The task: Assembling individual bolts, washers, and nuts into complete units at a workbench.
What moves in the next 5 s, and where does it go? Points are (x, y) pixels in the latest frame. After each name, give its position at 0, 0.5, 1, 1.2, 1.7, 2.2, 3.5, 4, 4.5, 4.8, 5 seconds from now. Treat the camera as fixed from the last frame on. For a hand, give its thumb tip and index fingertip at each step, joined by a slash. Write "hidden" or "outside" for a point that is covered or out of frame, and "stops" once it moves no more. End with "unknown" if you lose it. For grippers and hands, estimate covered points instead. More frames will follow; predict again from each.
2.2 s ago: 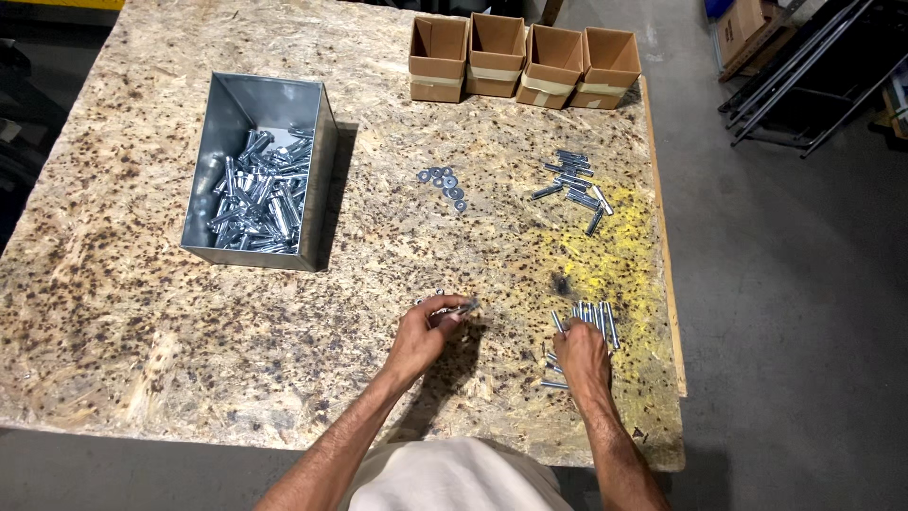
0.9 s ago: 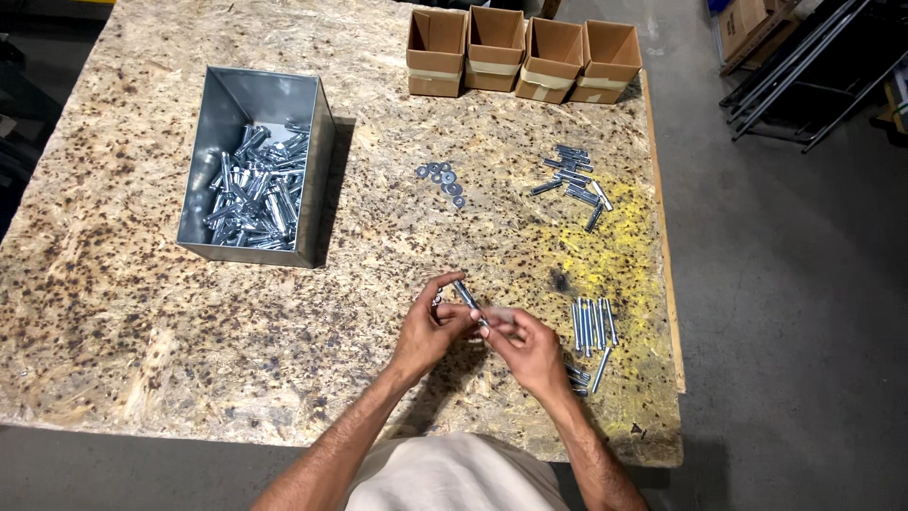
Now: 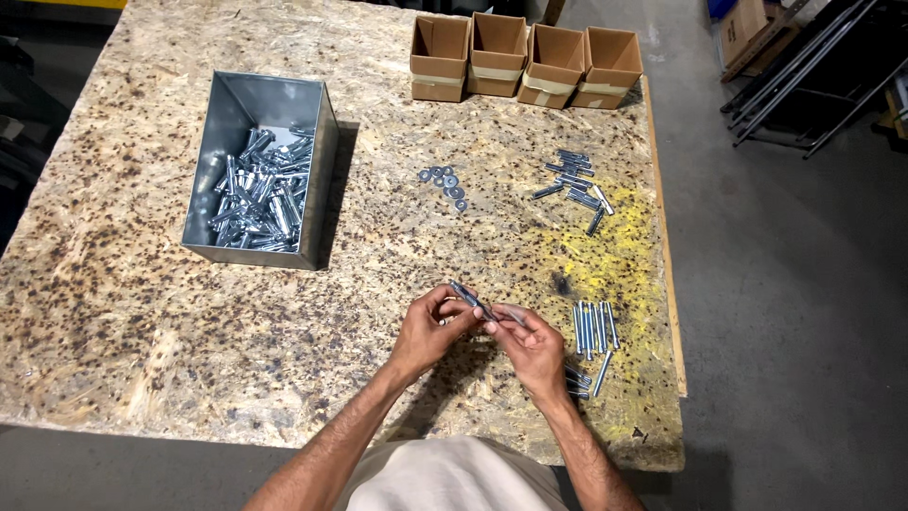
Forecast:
metal anchor sleeve: (468, 298) (490, 304) (501, 305) (502, 304) (506, 300) (504, 286) (517, 308) (502, 307) stops
steel bolt: (477, 305) (494, 310) (504, 309) (505, 308) (508, 304) (507, 290) (518, 311) (505, 310) stops
flat steel washer: hidden hidden hidden hidden hidden (483, 235) (513, 294) (493, 294) stops
left hand: (480, 316)/(473, 295) (460, 310)/(461, 294) (439, 296)/(444, 290) (439, 261)/(442, 247) (441, 199)/(462, 189) (475, 234)/(483, 236) (443, 311)/(443, 314) (486, 294)/(490, 285) (485, 301)/(496, 291) (492, 303)/(485, 297) (490, 304)/(494, 295)
right hand: (489, 327)/(496, 307) (498, 331)/(500, 312) (510, 329)/(513, 313) (511, 330)/(515, 313) (513, 327)/(518, 310) (512, 315)/(518, 298) (514, 327)/(516, 311) stops

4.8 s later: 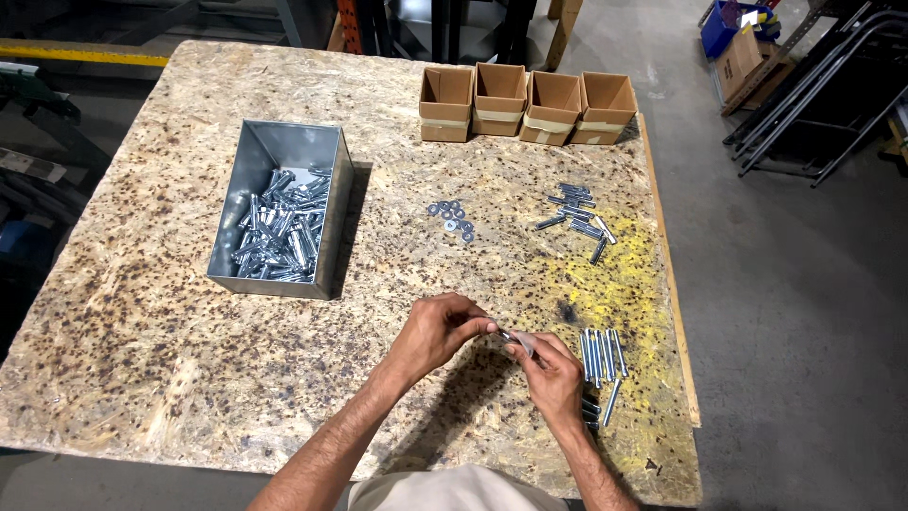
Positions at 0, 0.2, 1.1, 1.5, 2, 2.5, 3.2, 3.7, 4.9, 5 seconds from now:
steel bolt: (509, 338) (507, 337) (508, 337) (508, 340) (502, 342) (502, 328) (508, 332) (507, 330) (513, 327) (513, 319)
flat steel washer: (497, 327) (496, 328) (494, 322) (494, 327) (489, 330) (479, 317) (485, 324) (484, 322) (499, 312) (490, 307)
steel hex nut: (492, 325) (492, 325) (491, 321) (491, 324) (485, 325) (475, 314) (478, 323) (478, 320) (496, 309) (486, 306)
left hand: (491, 328)/(485, 323) (490, 329)/(494, 321) (470, 323)/(493, 311) (468, 329)/(491, 322) (482, 323)/(482, 323) (476, 322)/(476, 305) (480, 339)/(487, 314) (480, 334)/(484, 313) (489, 314)/(502, 305) (482, 309)/(494, 298)
right hand: (512, 354)/(518, 335) (510, 355)/(515, 335) (511, 354)/(516, 334) (512, 355)/(515, 335) (512, 358)/(508, 340) (515, 347)/(518, 327) (523, 350)/(527, 330) (528, 348)/(531, 332) (525, 349)/(523, 331) (533, 346)/(535, 324)

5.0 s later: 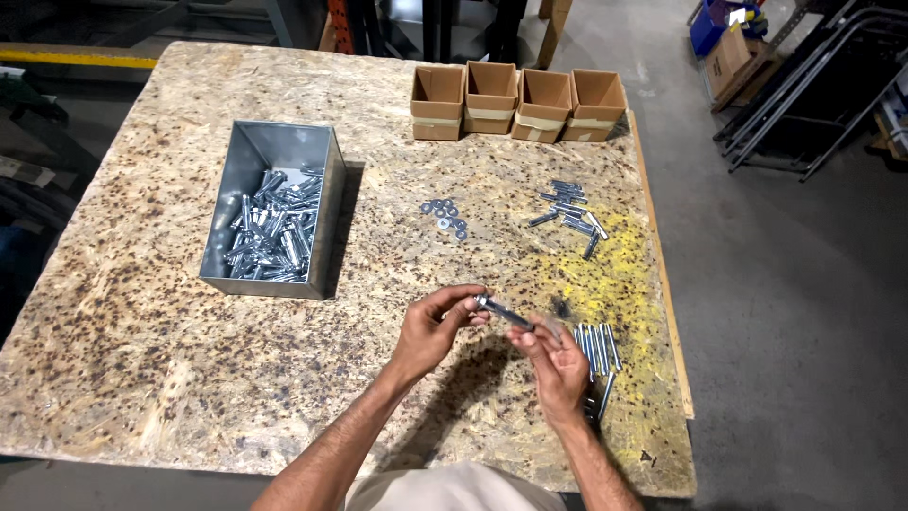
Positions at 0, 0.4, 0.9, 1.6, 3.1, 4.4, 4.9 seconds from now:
metal anchor sleeve: (506, 314) (502, 316) (500, 316) (430, 274) hidden hidden hidden
steel bolt: (506, 314) (502, 316) (500, 316) (430, 274) hidden hidden hidden
flat steel washer: (484, 302) (478, 304) (474, 309) (409, 266) hidden hidden hidden
steel hex nut: (480, 301) (474, 303) (470, 308) (405, 265) hidden hidden hidden
metal anchor sleeve: (592, 246) (592, 246) (592, 246) (592, 246) (592, 246) (558, 278) (495, 337)
left hand: (475, 304)/(487, 293) (466, 307)/(480, 294) (462, 312)/(474, 299) (395, 285)/(410, 271) (386, 281)/(392, 265) (473, 361)/(481, 359) (492, 343)/(492, 331)
right hand: (527, 341)/(529, 318) (524, 340)/(529, 321) (524, 339)/(530, 320) (528, 336)/(527, 322) (569, 285)/(572, 291) (561, 299)/(564, 292) (508, 361)/(512, 339)

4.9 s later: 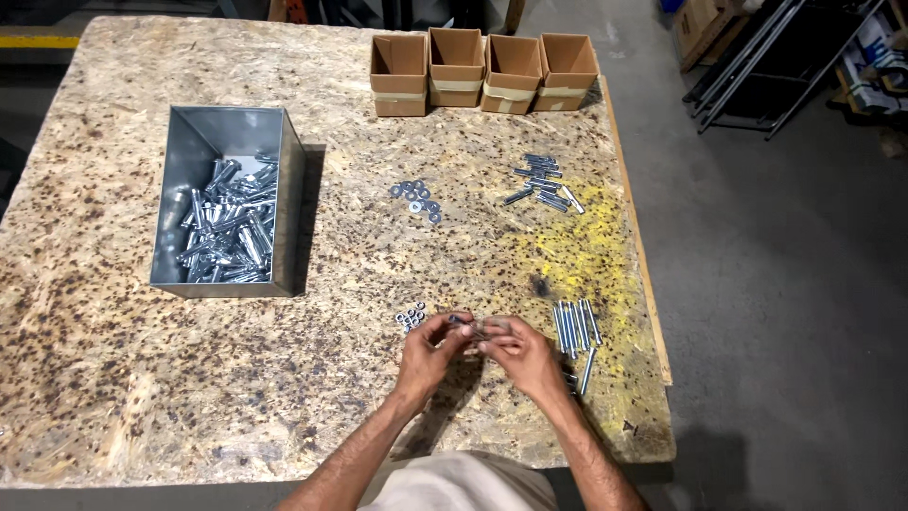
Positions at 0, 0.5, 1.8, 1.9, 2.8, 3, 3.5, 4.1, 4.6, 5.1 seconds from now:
metal anchor sleeve: (470, 326) (450, 320) (452, 307) (455, 308) (478, 290) (478, 287) (486, 284) (475, 297) (490, 299) (487, 310)
steel bolt: hidden hidden (463, 310) (459, 310) (481, 297) (481, 296) (488, 292) (479, 299) (493, 300) (490, 311)
flat steel washer: (414, 206) (414, 206) (414, 206) (414, 206) (414, 206) (420, 209) (438, 219) (462, 284) (475, 286) (474, 299)
left hand: (467, 331)/(467, 318) (449, 322)/(452, 310) (451, 312)/(450, 295) (450, 310)/(451, 293) (433, 241)/(436, 238) (412, 215)/(412, 219) (436, 225)/(443, 227) (459, 293)/(462, 275) (414, 283)/(421, 269) (408, 303)/(412, 312)
right hand: (485, 347)/(489, 324) (559, 345)/(569, 341) (483, 336)/(490, 312) (481, 332)/(487, 310) (491, 316)/(495, 300) (492, 316)/(497, 301) (496, 311)/(502, 296) (488, 321)/(495, 301) (496, 321)/(504, 302) (498, 331)/(503, 315)

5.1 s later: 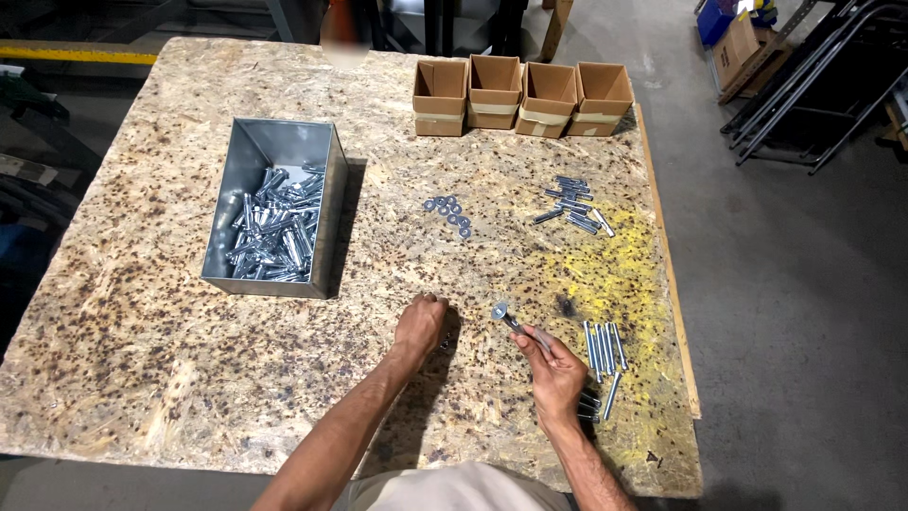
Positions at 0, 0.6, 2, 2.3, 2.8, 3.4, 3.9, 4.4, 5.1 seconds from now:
metal anchor sleeve: (512, 322) (506, 317) (498, 319) (497, 322) (494, 316) (498, 315) stops
steel bolt: (515, 325) (509, 320) (501, 321) (500, 323) (494, 316) (498, 315) stops
flat steel washer: (499, 311) (491, 307) (481, 316) (477, 315) (468, 310) (472, 308) stops
steel hex nut: hidden (485, 307) (476, 315) (473, 312) (463, 309) (467, 307) (472, 307) stops
left hand: (434, 313)/(437, 322) (483, 312)/(490, 299) (458, 316)/(475, 318) (473, 311)/(473, 313) (459, 310)/(465, 307) (465, 308)/(466, 301) (471, 308)/(475, 306) (465, 302)/(471, 305) (469, 311)/(473, 295)
right hand: (521, 345)/(527, 329) (523, 339)/(529, 325) (516, 341)/(522, 326) (517, 342)/(523, 327) (518, 336)/(521, 320) (526, 332)/(532, 315) (534, 324)/(530, 317) (532, 322)/(526, 311) (528, 329)/(534, 313)

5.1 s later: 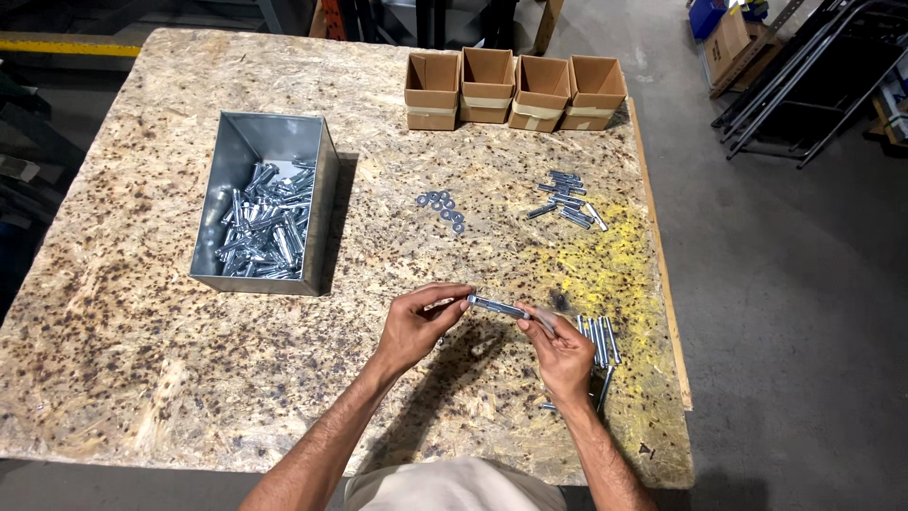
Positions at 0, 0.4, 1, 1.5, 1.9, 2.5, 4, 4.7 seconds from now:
metal anchor sleeve: (499, 308) (493, 321) (492, 318) (471, 307) (269, 224) hidden hidden hidden
steel bolt: (499, 308) (493, 321) (492, 318) (471, 307) (269, 224) hidden hidden hidden
flat steel washer: (474, 299) (472, 323) (469, 323) (451, 306) hidden hidden hidden hidden
steel hex nut: (470, 298) (467, 325) (464, 325) (447, 305) hidden hidden hidden hidden
metal anchor sleeve: (576, 220) (576, 220) (576, 220) (576, 220) (576, 220) (576, 220) (570, 247) (552, 338)
left hand: (464, 306)/(469, 290) (464, 310)/(474, 295) (469, 333)/(471, 311) (445, 310)/(442, 292) (279, 226)/(272, 223) (283, 242)/(287, 228) (471, 354)/(481, 354) (528, 325)/(532, 328)
right hand: (524, 324)/(529, 308) (516, 328)/(522, 313) (520, 318)/(525, 303) (497, 324)/(505, 301) (509, 344)/(511, 326) (543, 333)/(544, 319) (576, 263)/(576, 260) (551, 361)/(551, 352)

